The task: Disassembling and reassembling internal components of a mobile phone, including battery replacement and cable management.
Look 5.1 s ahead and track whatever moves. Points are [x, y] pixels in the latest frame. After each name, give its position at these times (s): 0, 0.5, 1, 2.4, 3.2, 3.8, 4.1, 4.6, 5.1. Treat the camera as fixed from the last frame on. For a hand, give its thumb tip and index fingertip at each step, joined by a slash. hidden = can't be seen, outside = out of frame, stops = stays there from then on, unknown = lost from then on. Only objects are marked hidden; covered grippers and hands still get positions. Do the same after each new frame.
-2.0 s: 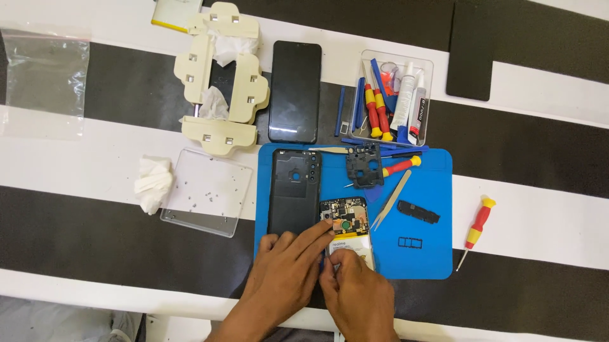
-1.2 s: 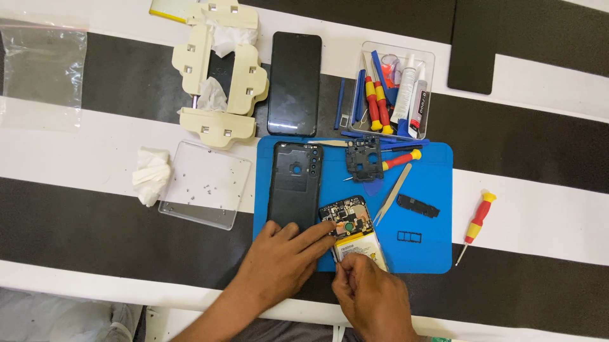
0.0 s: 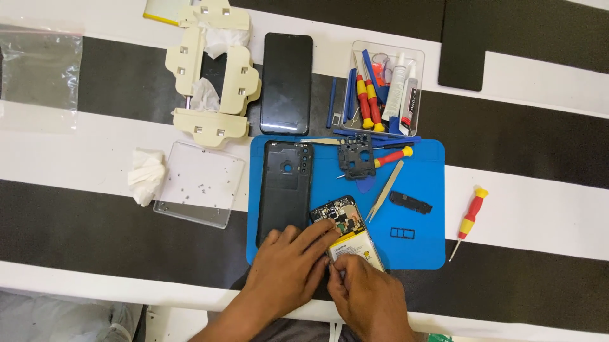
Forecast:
white phone battery with yellow edges: [358, 254] [360, 254] [355, 250] [357, 272] [358, 264] [360, 266] [360, 263] [360, 262] [351, 258]
left hand: [326, 259]/[338, 229] [330, 261]/[338, 230] [332, 262]/[335, 238] [329, 259]/[323, 239] [336, 269]/[336, 228] [344, 272]/[338, 230] [341, 271]/[334, 228] [331, 266]/[337, 223] [336, 261]/[336, 213]
right hand: [332, 274]/[340, 272] [335, 275]/[346, 271] [337, 276]/[338, 267] [350, 241]/[339, 232] [388, 302]/[363, 275] [383, 289]/[370, 266] [441, 227]/[451, 213] [471, 214]/[477, 222] [454, 210]/[478, 190]

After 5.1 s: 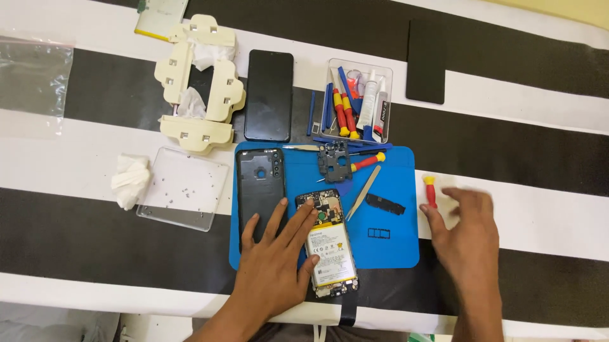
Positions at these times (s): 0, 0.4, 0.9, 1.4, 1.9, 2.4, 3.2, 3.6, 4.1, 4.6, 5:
metal tweezers: [364, 193] [368, 205] [389, 265] [389, 271] [379, 279] [386, 274] [373, 276] [378, 288] [413, 261] stops
left hand: [316, 258]/[315, 212] [321, 262]/[317, 214] [322, 266]/[318, 219] [329, 284]/[319, 221] [327, 284]/[318, 223] [325, 283]/[318, 223] [328, 287]/[318, 222] [321, 288]/[313, 224] [323, 278]/[305, 226] stops
right hand: [423, 207]/[444, 189] [383, 215]/[365, 204] [399, 283]/[380, 265] [392, 283]/[379, 271] [386, 299]/[374, 278] [389, 291]/[380, 275] [372, 285]/[376, 290] [381, 299]/[372, 293] [353, 252]/[359, 226] [337, 231]/[338, 219] [339, 232]/[341, 230]

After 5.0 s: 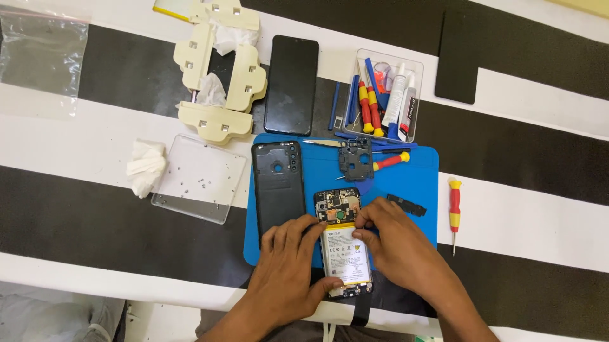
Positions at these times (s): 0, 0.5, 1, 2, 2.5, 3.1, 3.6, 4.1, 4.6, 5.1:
white phone battery with yellow edges: [346, 255] [346, 275] [343, 304] [321, 325] [327, 328] hidden hidden [325, 323] [328, 310] [324, 312]
left hand: [342, 279]/[323, 226] [327, 275]/[326, 268] [321, 298]/[318, 293] [337, 275]/[319, 266] [336, 277]/[328, 258] [338, 279]/[338, 255] [343, 290]/[346, 254] [338, 267]/[321, 265] [325, 257]/[316, 260] [322, 259]/[317, 261]
right hand: [356, 234]/[359, 232] [374, 270]/[364, 257] [330, 230]/[330, 220] [341, 229]/[340, 233] [330, 242]/[336, 240] [357, 250]/[360, 253] [341, 231]/[338, 230] [344, 243]/[346, 243] [340, 244]/[337, 240] [336, 237]/[336, 234]

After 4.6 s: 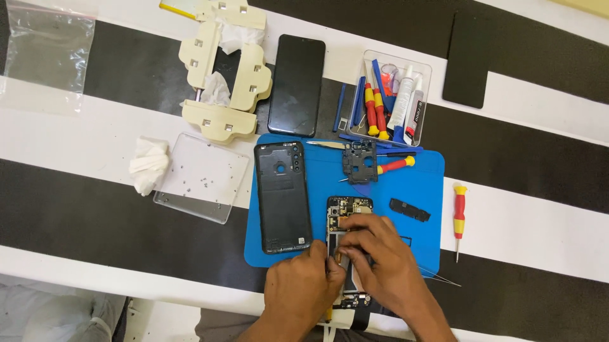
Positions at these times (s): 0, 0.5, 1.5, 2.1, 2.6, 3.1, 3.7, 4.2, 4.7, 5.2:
left hand: [328, 260]/[319, 263] [325, 262]/[319, 264] [328, 265]/[321, 220] [329, 264]/[323, 222] [327, 263]/[322, 221] [327, 263]/[322, 221] [327, 263]/[322, 221] [336, 262]/[324, 227] [340, 269]/[333, 252] [338, 267]/[334, 252]
right hand: [343, 249]/[340, 244] [340, 241]/[339, 238] [346, 244]/[341, 227] [348, 247]/[340, 229] [348, 254]/[344, 233] [350, 254]/[344, 235] [349, 252]/[345, 234] [375, 257]/[373, 241] [361, 250]/[357, 232] [356, 257]/[352, 233]

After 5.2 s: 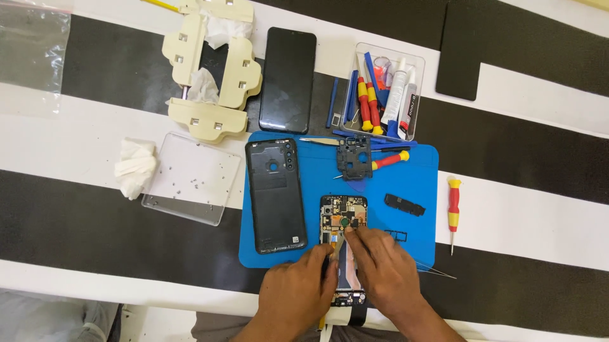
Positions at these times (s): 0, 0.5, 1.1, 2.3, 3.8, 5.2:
white phone battery with yellow edges: [322, 322] [323, 321] [323, 323] [322, 323] [368, 309] [356, 276]
left hand: [335, 265]/[330, 250] [335, 265]/[331, 251] [334, 265]/[330, 252] [336, 268]/[326, 252] [349, 266]/[369, 257] [348, 271]/[350, 269]
right hand: [352, 254]/[348, 230] [360, 253]/[350, 229] [354, 257]/[352, 231] [344, 253]/[341, 232] [388, 301]/[390, 309] [390, 255]/[379, 239]

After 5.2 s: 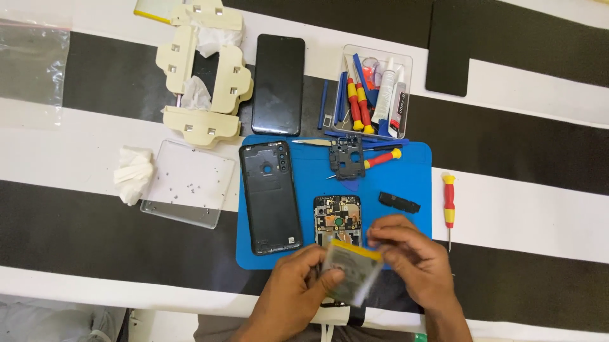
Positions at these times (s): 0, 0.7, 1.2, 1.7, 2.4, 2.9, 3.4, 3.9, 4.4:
white phone battery with yellow edges: [350, 272] [348, 275] [344, 266] [349, 262] [342, 262] stops
left hand: [342, 267]/[346, 265] [339, 280]/[324, 237] [335, 268]/[330, 233] [315, 265]/[325, 237] [320, 266]/[321, 243] [330, 275]/[332, 246] stops
right hand: [383, 250]/[371, 234] [363, 249]/[359, 245] [358, 240]/[356, 233] [376, 244]/[373, 239] [362, 240]/[363, 233] [356, 239]/[358, 228] [357, 244]/[353, 229] [353, 255]/[352, 229] [354, 245]/[351, 225]

